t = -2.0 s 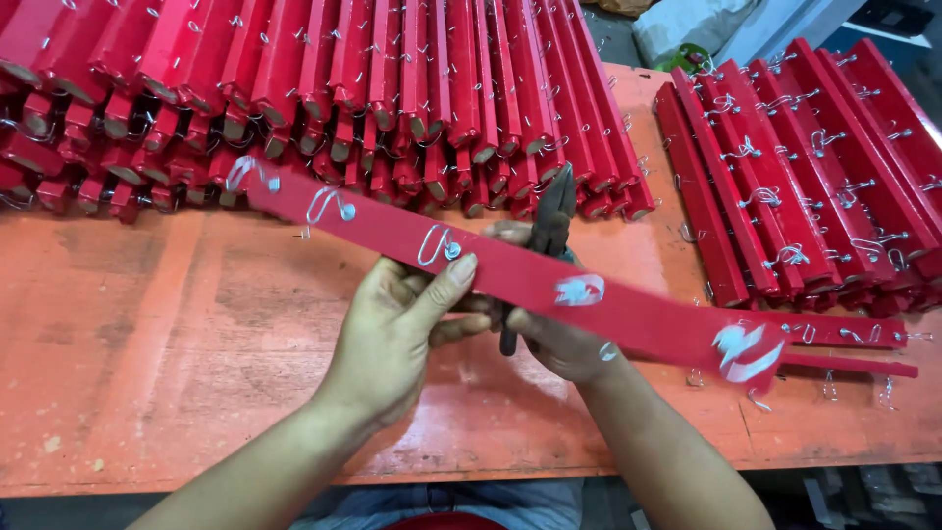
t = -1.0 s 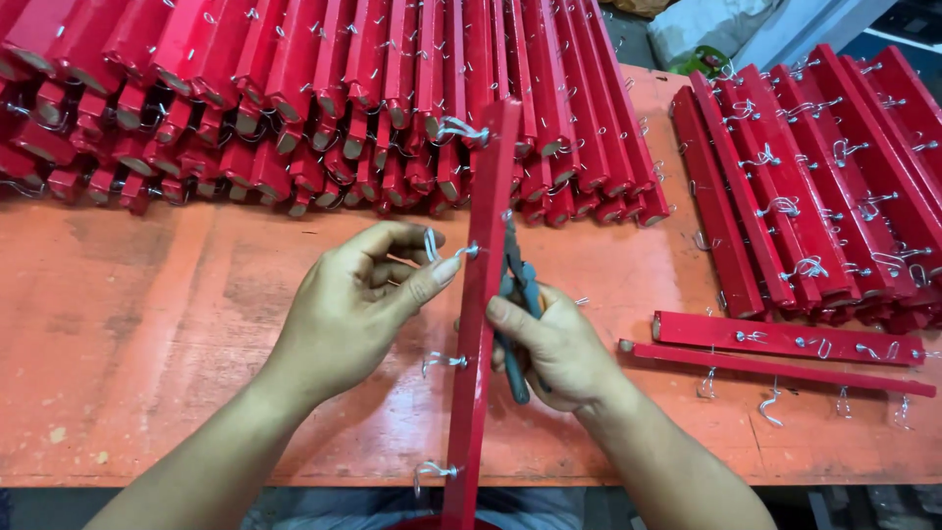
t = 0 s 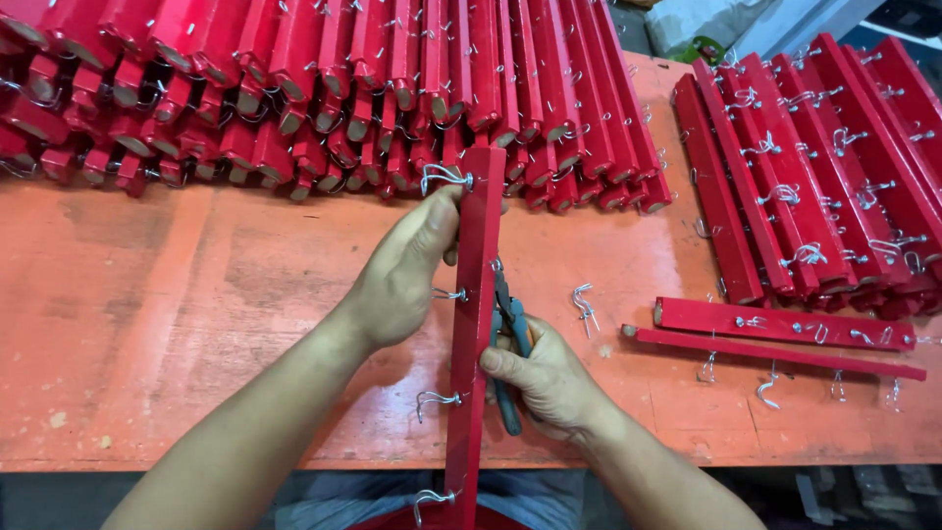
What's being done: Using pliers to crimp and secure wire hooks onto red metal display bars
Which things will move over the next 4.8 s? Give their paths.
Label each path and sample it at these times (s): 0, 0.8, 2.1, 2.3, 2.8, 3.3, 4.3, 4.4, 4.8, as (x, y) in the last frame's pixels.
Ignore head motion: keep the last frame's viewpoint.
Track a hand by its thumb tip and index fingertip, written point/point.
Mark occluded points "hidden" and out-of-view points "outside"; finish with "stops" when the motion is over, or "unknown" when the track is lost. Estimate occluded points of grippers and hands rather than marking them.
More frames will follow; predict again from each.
red bar with wire hooks: (471, 347) (464, 344) (446, 345) (455, 349) (481, 348) (475, 349) (448, 378) (446, 381) (449, 400)
pliers with blue and orange handles: (508, 339) (571, 340) (490, 379) (506, 374) (519, 350) (513, 344) (490, 369) (489, 371) (526, 345)
left hand: (447, 200)/(490, 226) (494, 266)/(491, 227) (466, 263)/(455, 244) (481, 258)/(471, 242) (451, 211)/(434, 113) (439, 205)/(442, 143) (425, 102)/(467, 175) (428, 117)/(463, 180) (471, 172)/(463, 209)
right hand: (484, 357)/(483, 349) (576, 346)/(550, 361) (498, 349)/(496, 422) (511, 366)/(473, 378) (489, 383)/(484, 346) (478, 389)/(476, 345) (453, 427)/(456, 383) (450, 431)/(453, 383) (511, 376)/(496, 363)

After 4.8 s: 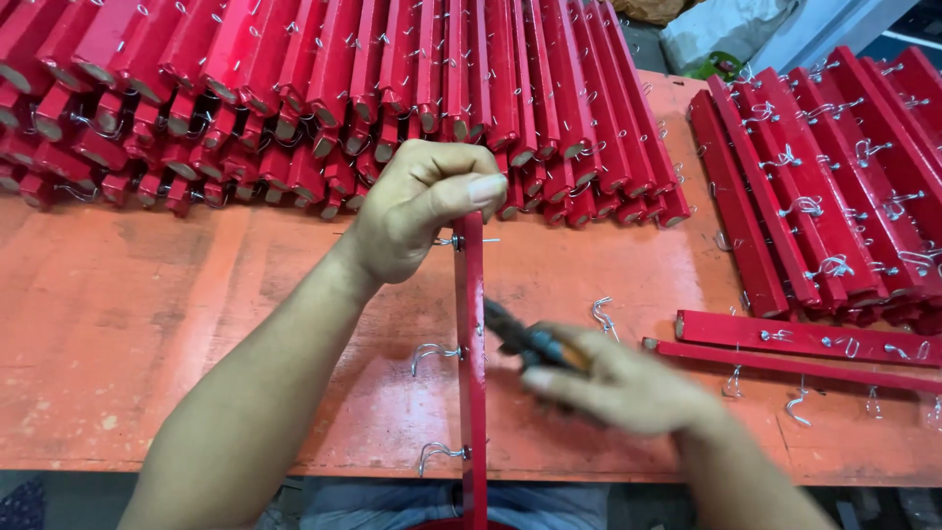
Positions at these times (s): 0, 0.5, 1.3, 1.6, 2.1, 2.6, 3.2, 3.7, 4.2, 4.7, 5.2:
red bar with wire hooks: (473, 395) (496, 397) (462, 379) (461, 371) (476, 352) (503, 299) (482, 275) (417, 201) (391, 185) (394, 190) (387, 189)
pliers with blue and orange handles: (545, 350) (601, 286) (510, 318) (491, 315) (502, 343) (536, 311) (526, 253) (498, 290) stops
left hand: (493, 184)/(485, 219) (528, 207)/(515, 225) (470, 183)/(467, 212) (460, 177)/(460, 208) (415, 102)/(479, 158) (462, 220)/(493, 230) (488, 251)/(488, 234) (417, 199)/(417, 171) (382, 177)/(381, 153) (376, 184)/(378, 161) (369, 177)/(379, 163)
right hand: (530, 380)/(515, 369) (611, 295)/(603, 321) (526, 287)/(498, 346) (500, 302)/(474, 345) (470, 395)/(476, 352) (511, 313)/(504, 298) (509, 256)/(503, 249) (484, 308)/(484, 270) (472, 318)/(469, 332) (457, 330)/(479, 357) (454, 348)/(455, 356)

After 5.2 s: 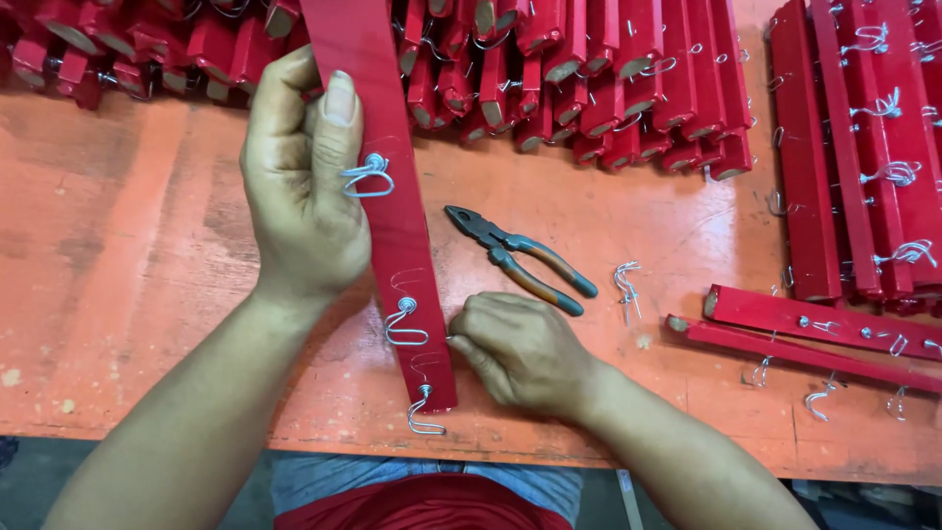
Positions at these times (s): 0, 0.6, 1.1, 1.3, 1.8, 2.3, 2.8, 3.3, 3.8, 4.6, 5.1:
red bar with wire hooks: (371, 110) (356, 107) (374, 112) (380, 120) (380, 117) (364, 110) (364, 101) (367, 103) (372, 106) (397, 131) (427, 147)
left hand: (341, 89)/(359, 64) (327, 88)/(349, 64) (348, 98)/(358, 79) (357, 107)/(357, 68) (355, 100)/(378, 93) (341, 97)/(352, 74) (336, 88)/(356, 68) (337, 89)/(357, 66) (349, 93)/(371, 80) (375, 109)/(397, 99) (413, 131)/(435, 132)
right hand: (454, 341)/(453, 343) (446, 352)/(448, 339) (450, 312)/(478, 359) (454, 306)/(482, 356) (460, 366)/(471, 365) (460, 325)/(470, 347) (464, 335)/(490, 363) (458, 361)/(458, 350) (457, 341)/(474, 361) (448, 384)/(461, 373) (455, 408)/(473, 406)

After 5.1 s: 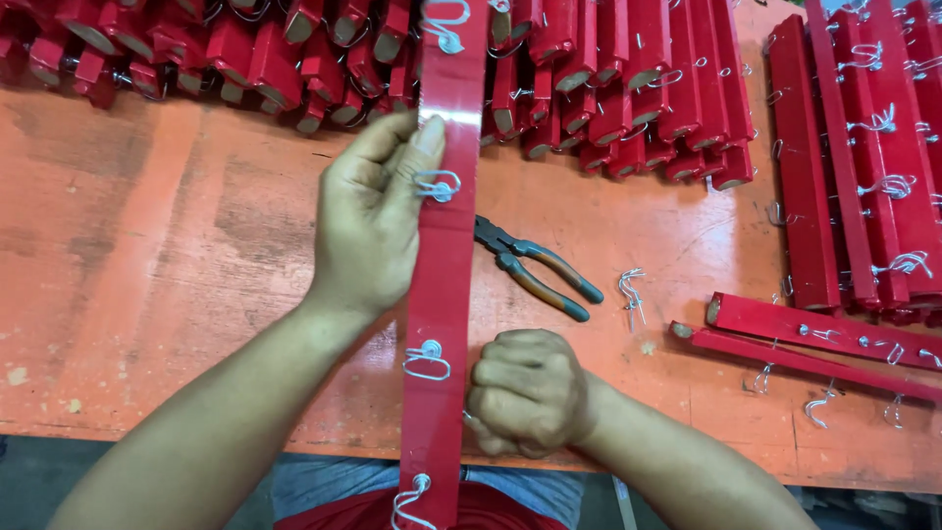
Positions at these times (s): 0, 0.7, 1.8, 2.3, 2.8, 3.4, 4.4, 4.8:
red bar with wire hooks: (449, 150) (371, 103) (421, 138) (526, 254) (508, 284) (517, 311) (518, 313) (504, 323)
left hand: (437, 134)/(457, 136) (342, 79)/(352, 46) (407, 119)/(400, 99) (528, 261)/(492, 250) (522, 228)/(500, 257) (537, 261)/(510, 280) (540, 262)/(512, 283) (537, 262)/(505, 293)
right hand: (471, 409)/(487, 408) (488, 318)/(483, 339) (492, 296)/(492, 342) (572, 256)/(542, 260) (538, 263)/(532, 283) (591, 219)/(581, 247) (595, 222)/(580, 241) (587, 248)/(585, 241)

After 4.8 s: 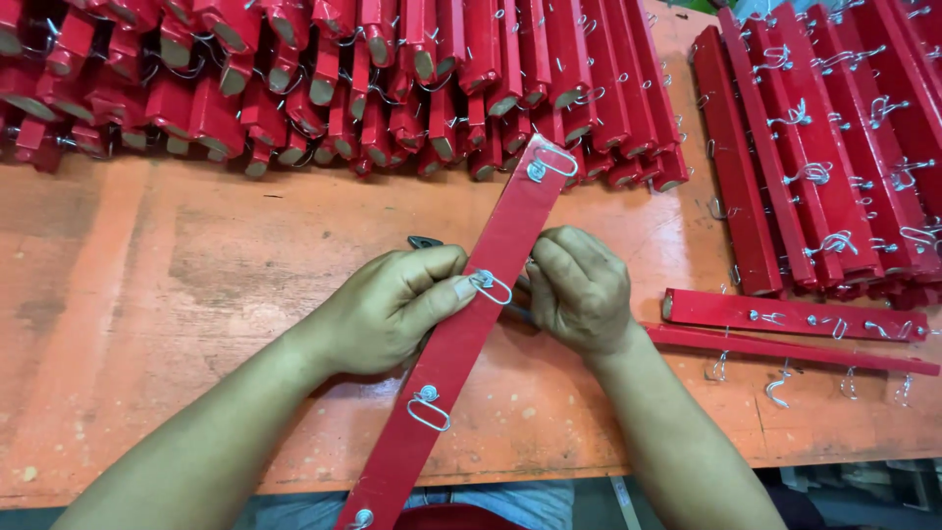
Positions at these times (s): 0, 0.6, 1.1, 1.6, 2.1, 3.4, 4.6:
red bar with wire hooks: (452, 342) (458, 330) (445, 326) (458, 329) (446, 321) (464, 326) (460, 321)
left hand: (473, 280)/(448, 313) (474, 275)/(450, 297) (472, 268)/(444, 306) (476, 277)/(446, 300) (472, 262)/(445, 301) (479, 281)/(457, 299) (474, 273)/(450, 293)
right hand: (525, 262)/(525, 255) (525, 238)/(508, 256) (522, 255)/(521, 247) (520, 233)/(516, 267) (518, 238)/(529, 219) (525, 236)/(516, 251) (523, 223)/(514, 235)

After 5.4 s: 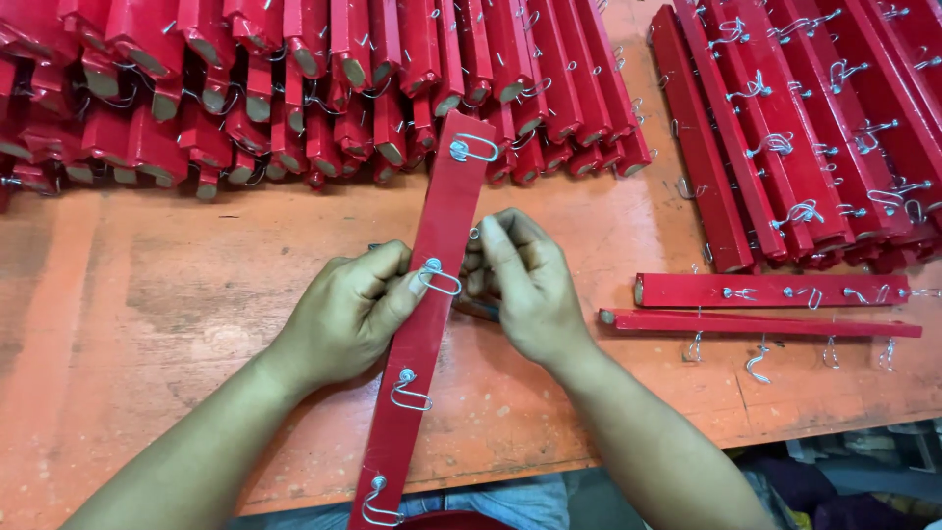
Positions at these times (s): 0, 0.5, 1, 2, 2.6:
red bar with wire hooks: (418, 324) (411, 325) (398, 328) (405, 283) (375, 74)
left hand: (428, 276)/(413, 298) (423, 272)/(410, 301) (406, 263)/(402, 302) (299, 213)/(360, 224) (124, 55)/(223, 18)
right hand: (485, 226)/(468, 246) (489, 229)/(473, 226) (457, 243)/(437, 223) (565, 177)/(563, 156) (587, 193)/(604, 170)

